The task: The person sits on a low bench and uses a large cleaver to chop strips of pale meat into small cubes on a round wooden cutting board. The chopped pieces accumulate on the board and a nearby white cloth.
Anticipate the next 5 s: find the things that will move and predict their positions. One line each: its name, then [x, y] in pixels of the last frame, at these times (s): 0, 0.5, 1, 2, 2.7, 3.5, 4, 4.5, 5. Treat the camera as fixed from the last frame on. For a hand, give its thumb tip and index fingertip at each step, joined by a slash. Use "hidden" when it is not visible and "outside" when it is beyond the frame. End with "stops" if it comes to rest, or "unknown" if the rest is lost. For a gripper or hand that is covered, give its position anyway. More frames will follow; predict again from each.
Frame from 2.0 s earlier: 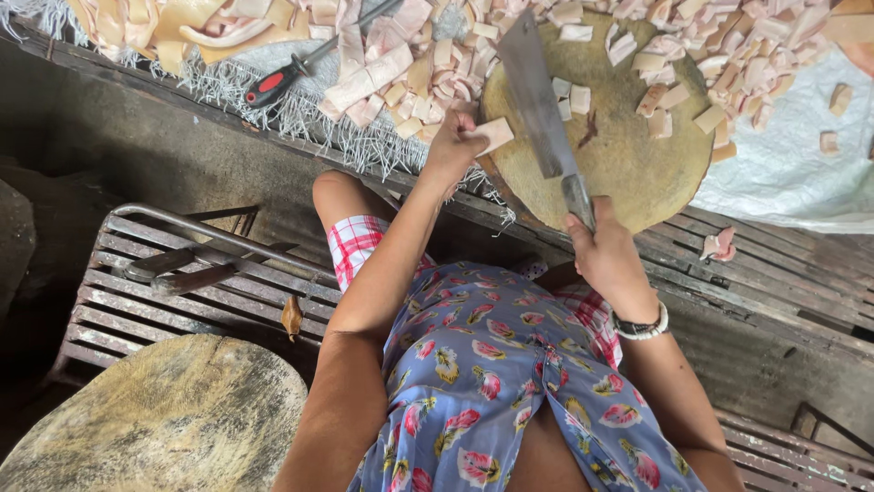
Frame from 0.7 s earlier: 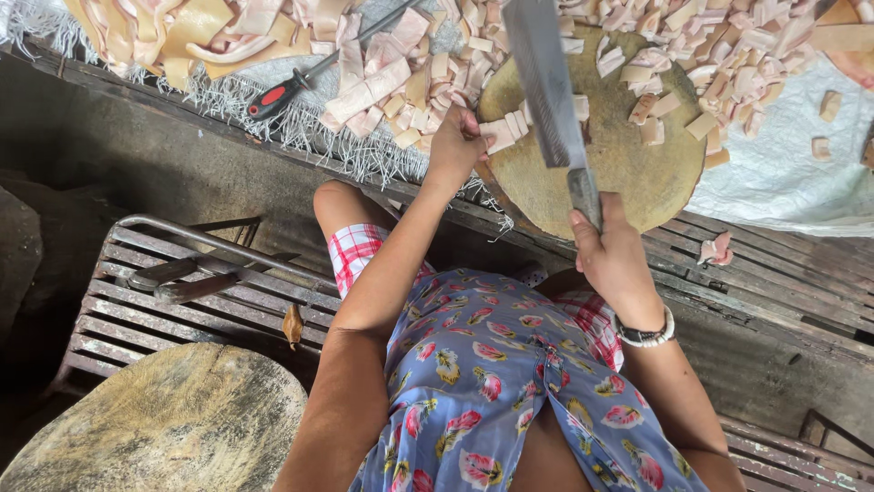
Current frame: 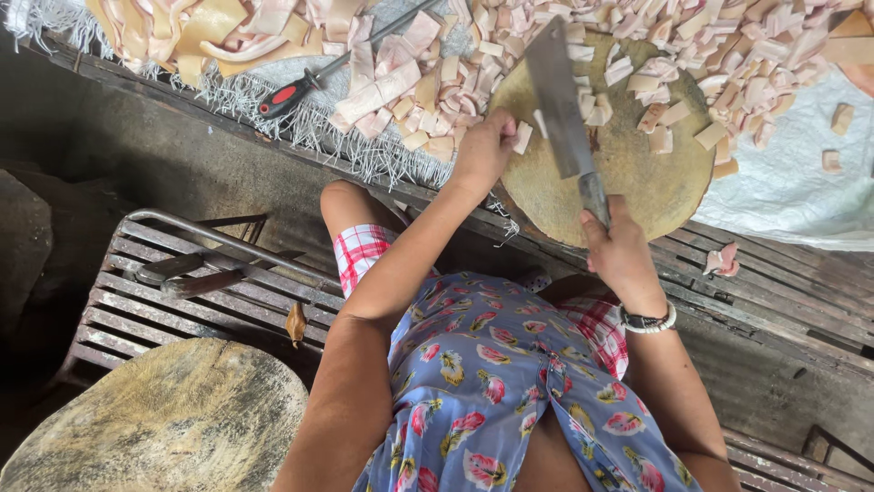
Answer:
large steel cleaver: [565, 123] [534, 149] [567, 124] [551, 124] [534, 131] [561, 124] [529, 139] [579, 115] [604, 101]
tapered pale meat strip: [393, 52] [400, 50] [506, 130] [507, 135] [499, 132] [520, 133] hidden hidden hidden
flat pale meat strip: [378, 93] [378, 93] [378, 93] [378, 93] [378, 93] [378, 93] [386, 81] [480, 119] [501, 129]
left hand: [512, 135]/[507, 126] [418, 70]/[420, 52] [495, 128]/[495, 114] [490, 139]/[488, 129] [485, 137]/[477, 130] [506, 137]/[504, 129] [381, 105]/[367, 85] [476, 111]/[483, 114] [480, 137]/[478, 122]
right hand: [580, 214]/[592, 209] [564, 238]/[572, 228] [581, 223]/[592, 218] [572, 221]/[591, 209] [566, 233]/[581, 223] [576, 224]/[588, 219] [562, 231]/[570, 227] [589, 208]/[598, 208] [597, 215]/[615, 203]

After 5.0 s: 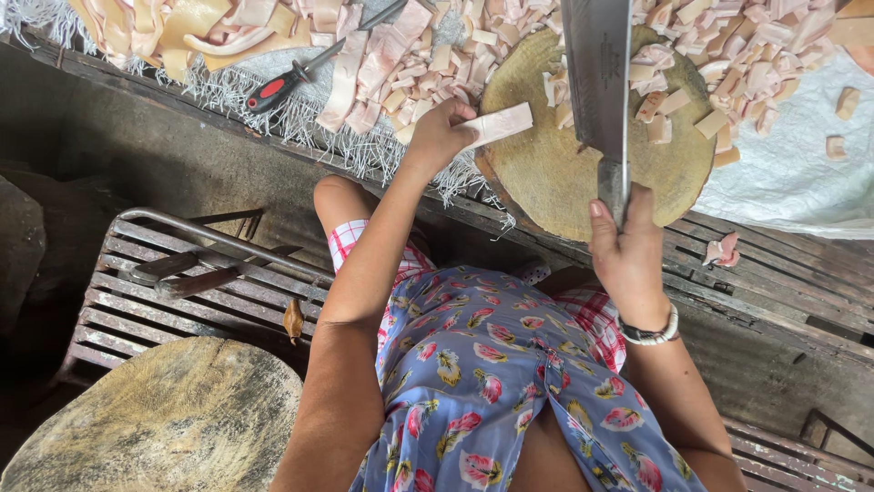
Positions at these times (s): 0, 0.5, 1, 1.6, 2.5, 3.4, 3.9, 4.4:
large steel cleaver: [601, 93] [581, 99] [566, 108] [579, 103] [529, 136] [515, 137] [581, 103] [551, 128]
left hand: [475, 131]/[472, 116] [480, 139]/[481, 127] [486, 138]/[480, 126] [486, 136]/[479, 119] [483, 135]/[471, 121] [488, 146]/[478, 126] [436, 85]/[433, 69] [403, 57]/[392, 60]
right hand: [595, 211]/[613, 198] [590, 215]/[604, 201] [581, 218]/[594, 209] [586, 217]/[600, 206] [562, 221]/[581, 210] [548, 233]/[566, 224] [592, 210]/[605, 202] [577, 223]/[585, 217]

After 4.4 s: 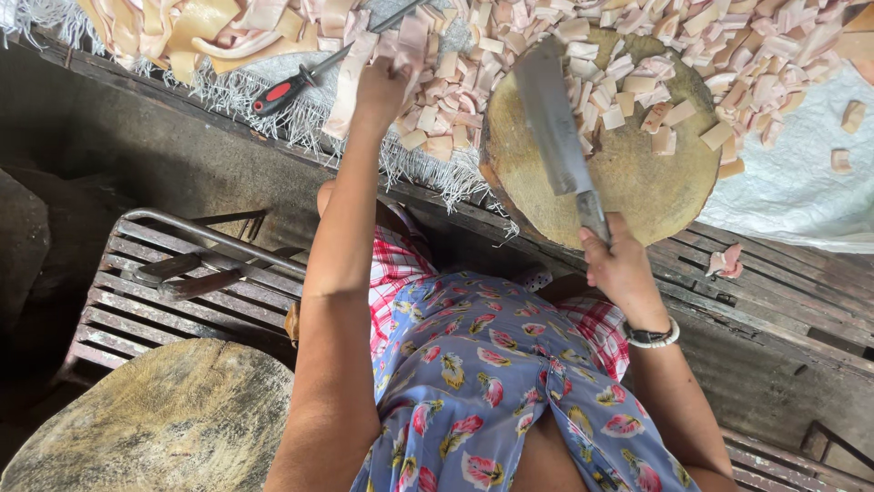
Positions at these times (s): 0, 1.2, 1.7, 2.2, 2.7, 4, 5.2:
large steel cleaver: [557, 137] [580, 124] [567, 123] [550, 142] [537, 148] stops
wide pink meat strip: [407, 49] [497, 158] [490, 158] [487, 163] [493, 155] [498, 148] [502, 145]
left hand: [410, 64]/[400, 66] [468, 169]/[473, 169] [467, 170]/[473, 168] [472, 171]/[477, 166] [480, 158]/[481, 151] [486, 155]/[477, 139] [485, 157]/[481, 138]
right hand: [582, 232]/[590, 226] [600, 231]/[609, 227] [589, 229]/[604, 225] [573, 240]/[591, 229] [568, 234]/[587, 218] [560, 236]/[580, 224] [565, 228]/[586, 219]

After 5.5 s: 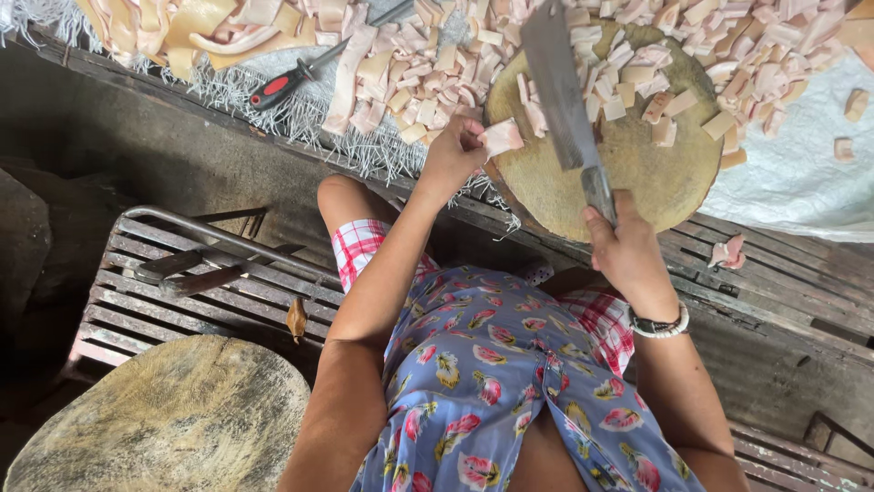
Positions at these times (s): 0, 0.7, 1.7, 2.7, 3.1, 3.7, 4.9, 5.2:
large steel cleaver: [565, 112] [537, 136] [589, 102] [581, 79] [520, 122] [565, 104] [532, 140] [574, 105]
wide pink meat strip: [500, 138] [499, 136] [504, 128] [527, 123] hidden hidden hidden hidden
long pale meat strip: [347, 78] [347, 78] [347, 78] [347, 78] [349, 68] [431, 87] [499, 143] [500, 144]
left hand: [483, 150]/[479, 131] [483, 142]/[475, 122] [462, 125]/[477, 97] [516, 109]/[515, 94] [358, 96]/[325, 81] [438, 76]/[438, 68] [485, 155]/[476, 152] [494, 148]/[476, 137]
right hand: [587, 211]/[599, 205] [564, 236]/[575, 231] [587, 220]/[605, 208] [583, 192]/[593, 182] [556, 221]/[566, 211] [585, 197]/[594, 194] [567, 229]/[584, 215] [592, 224]/[607, 214]

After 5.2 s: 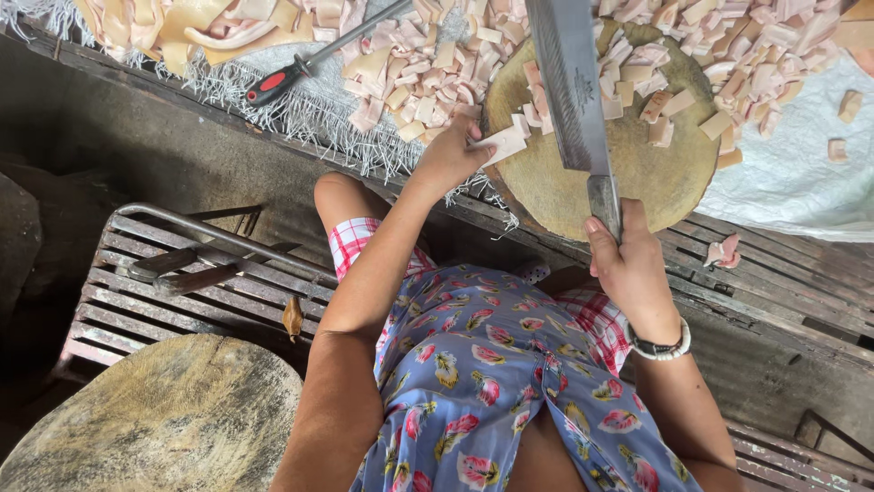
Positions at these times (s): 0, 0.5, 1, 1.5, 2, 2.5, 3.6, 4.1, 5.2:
large steel cleaver: [574, 107] [559, 130] [572, 107] [579, 105] [578, 106] [567, 105] [518, 146] [562, 113] [570, 122]
thin ragged meat strip: hidden hidden hidden hidden hidden hidden [379, 64] [443, 89] [511, 119]
left hand: [493, 149]/[475, 137] [482, 172]/[487, 134] [487, 173]/[483, 141] [490, 157]/[487, 139] [499, 155]/[493, 136] [501, 153]/[491, 135] [376, 68]/[362, 46] [441, 88]/[447, 76] [528, 162]/[519, 110]
right hand: [591, 226]/[605, 216] [581, 226]/[591, 218] [575, 223]/[596, 210] [579, 224]/[596, 214] [588, 223]/[606, 213] [586, 221]/[599, 215] [564, 235]/[573, 227] [584, 210]/[595, 205] [584, 224]/[592, 217]

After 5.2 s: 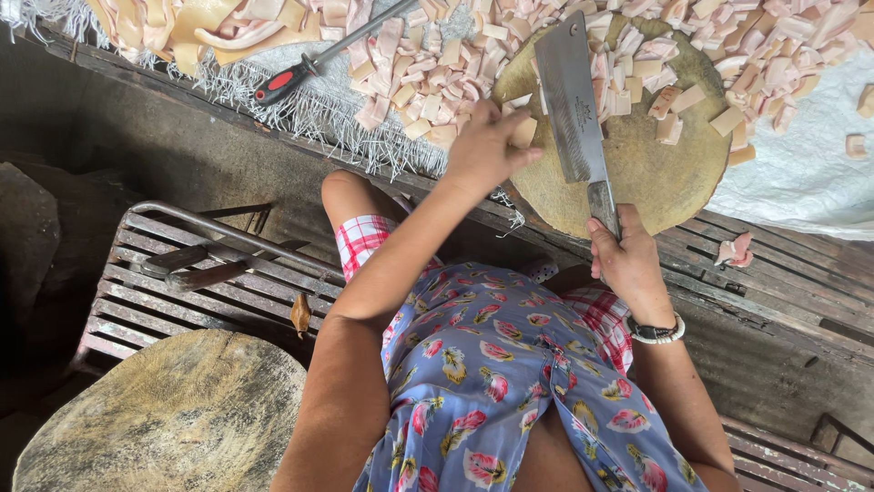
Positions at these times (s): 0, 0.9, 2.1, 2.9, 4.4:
large steel cleaver: [575, 120] [575, 122] [586, 116] [539, 146] [602, 111]
thin ragged meat strip: [516, 118] [480, 129] [509, 137] [489, 142] [515, 130]
left hand: [534, 161]/[524, 109] [470, 126]/[450, 115] [487, 140]/[479, 123] [477, 140]/[472, 122] [503, 155]/[500, 122]
right hand: [589, 223]/[598, 215] [588, 229]/[597, 221] [596, 232]/[606, 223] [577, 248]/[593, 236] [602, 233]/[620, 222]

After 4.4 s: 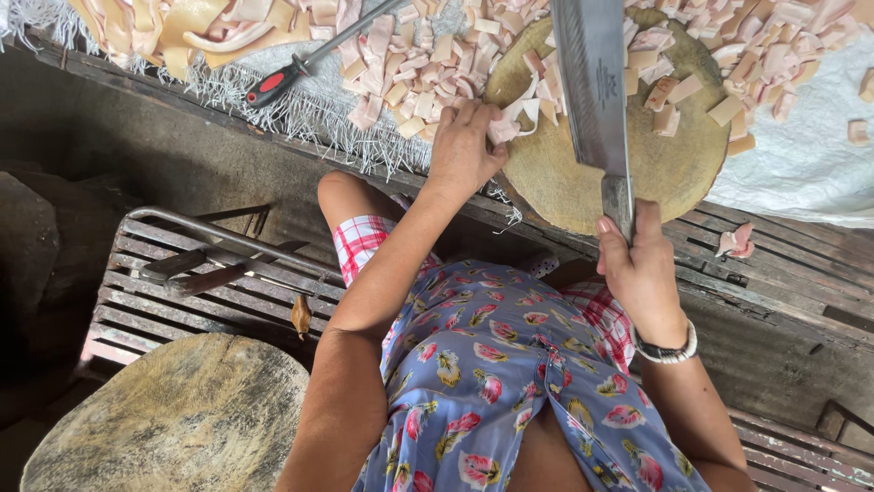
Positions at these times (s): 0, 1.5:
large steel cleaver: [597, 101] [548, 128]
left hand: [497, 149]/[493, 115] [494, 127]/[497, 115]
right hand: [599, 227]/[617, 215] [581, 222]/[592, 219]

